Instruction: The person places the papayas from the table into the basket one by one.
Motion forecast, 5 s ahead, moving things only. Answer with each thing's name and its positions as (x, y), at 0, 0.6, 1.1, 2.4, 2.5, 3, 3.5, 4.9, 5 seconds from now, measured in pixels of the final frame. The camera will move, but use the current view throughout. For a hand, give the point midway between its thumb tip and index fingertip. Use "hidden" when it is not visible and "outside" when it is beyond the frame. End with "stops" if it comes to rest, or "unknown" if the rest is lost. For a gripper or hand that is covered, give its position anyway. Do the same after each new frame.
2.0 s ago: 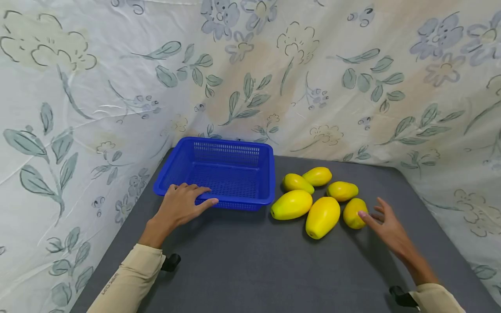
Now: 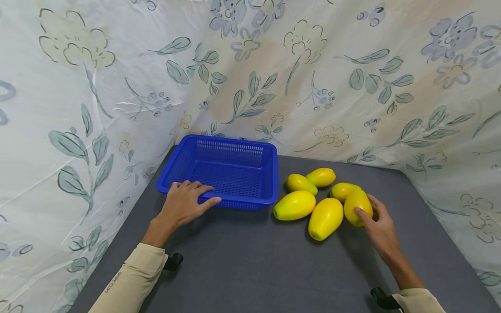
small yellow papaya: (358, 208) (339, 198) (316, 194) (204, 180) stops
right hand: (366, 201) (347, 192) (323, 188) (289, 185) (293, 187) (305, 192) (318, 195) (342, 206) (341, 207)

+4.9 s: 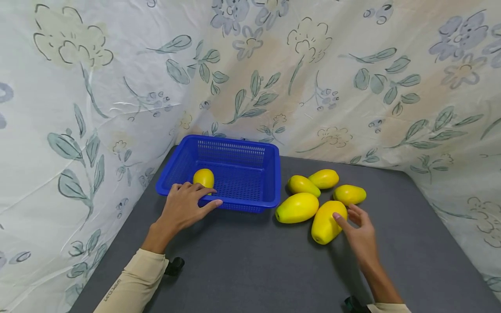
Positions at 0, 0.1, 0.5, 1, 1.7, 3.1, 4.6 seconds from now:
large yellow papaya: (329, 222) (329, 221) (328, 220) (328, 223) (331, 222) (275, 192) (236, 175)
right hand: (347, 209) (345, 210) (342, 211) (342, 212) (348, 209) (298, 184) (302, 192)

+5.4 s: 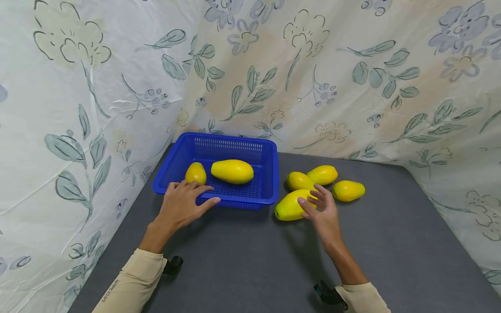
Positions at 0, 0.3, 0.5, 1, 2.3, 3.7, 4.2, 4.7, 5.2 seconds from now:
large yellow-green papaya: (294, 205) (296, 205) (296, 205) (294, 206) (293, 211) (302, 213) (299, 208) (295, 203) (287, 198)
right hand: (309, 191) (313, 192) (315, 194) (313, 197) (301, 197) (312, 200) (312, 193) (308, 187) (301, 184)

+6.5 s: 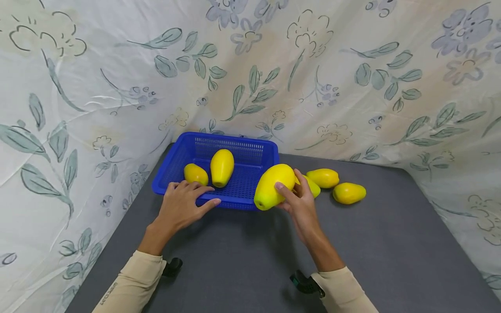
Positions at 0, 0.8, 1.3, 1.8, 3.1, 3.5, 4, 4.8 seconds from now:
large yellow-green papaya: (275, 186) (242, 190) stops
small yellow-green papaya: (309, 185) (309, 185) (309, 185) (309, 185) (309, 185) (309, 185) (299, 182) (295, 187)
right hand: (289, 175) (294, 175) (298, 178) (303, 183) (319, 181) (316, 180) (307, 178) (298, 184)

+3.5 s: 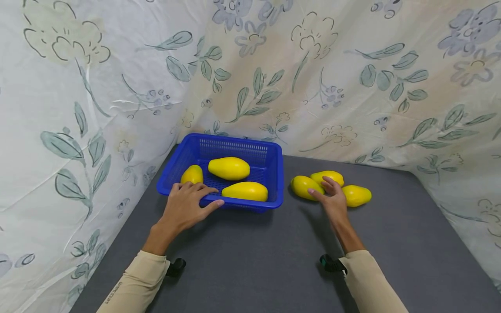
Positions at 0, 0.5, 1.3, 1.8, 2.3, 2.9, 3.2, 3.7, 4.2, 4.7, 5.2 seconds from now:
small yellow-green papaya: (307, 188) (303, 185) (298, 190) (300, 191) (305, 187) (302, 183) (300, 180) (295, 175) (286, 172) (251, 173) (251, 173)
right hand: (320, 182) (311, 180) (302, 186) (303, 187) (306, 183) (306, 180) (305, 176) (300, 171) (290, 167) stops

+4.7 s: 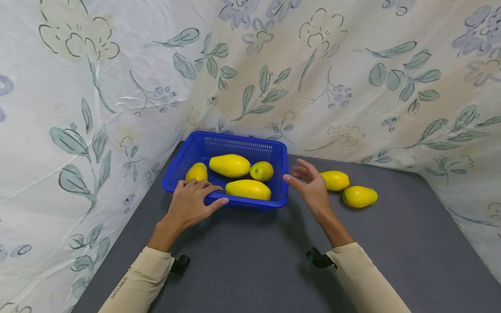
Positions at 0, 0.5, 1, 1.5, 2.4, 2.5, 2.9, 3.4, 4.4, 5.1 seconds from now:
right hand: (294, 167) (297, 170) (304, 171) (314, 175) (339, 179) (341, 180) (351, 181) (367, 185) (372, 191) (366, 193)

